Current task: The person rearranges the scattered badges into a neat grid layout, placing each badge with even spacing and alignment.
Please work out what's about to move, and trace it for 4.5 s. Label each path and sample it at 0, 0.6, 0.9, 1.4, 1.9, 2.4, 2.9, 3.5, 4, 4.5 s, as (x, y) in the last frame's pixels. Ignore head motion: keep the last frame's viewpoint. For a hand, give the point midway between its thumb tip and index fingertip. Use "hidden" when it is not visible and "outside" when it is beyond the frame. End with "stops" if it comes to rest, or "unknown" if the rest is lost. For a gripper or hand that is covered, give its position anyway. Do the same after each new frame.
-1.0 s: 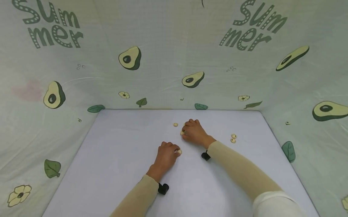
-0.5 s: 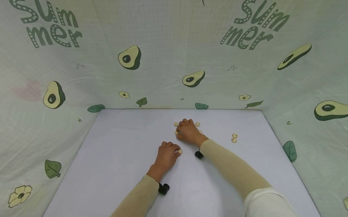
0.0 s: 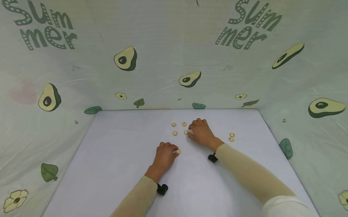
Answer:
small round yellow badge: (231, 139) (231, 139) (230, 140) (229, 140) (206, 141) (201, 142) stops
right hand: (190, 132) (236, 139) (233, 142) (232, 142) (209, 142) (203, 144) (203, 143) (235, 134) (234, 135) (230, 135)

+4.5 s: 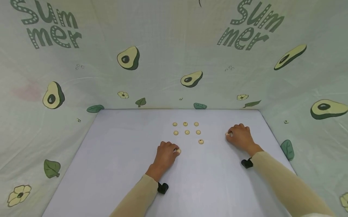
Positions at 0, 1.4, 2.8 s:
small round yellow badge: (178, 151) (178, 151) (176, 143)
small round yellow badge: (228, 134) (189, 142) (190, 142)
left hand: (179, 153) (179, 153) (176, 146)
right hand: (231, 135) (191, 144) (191, 144)

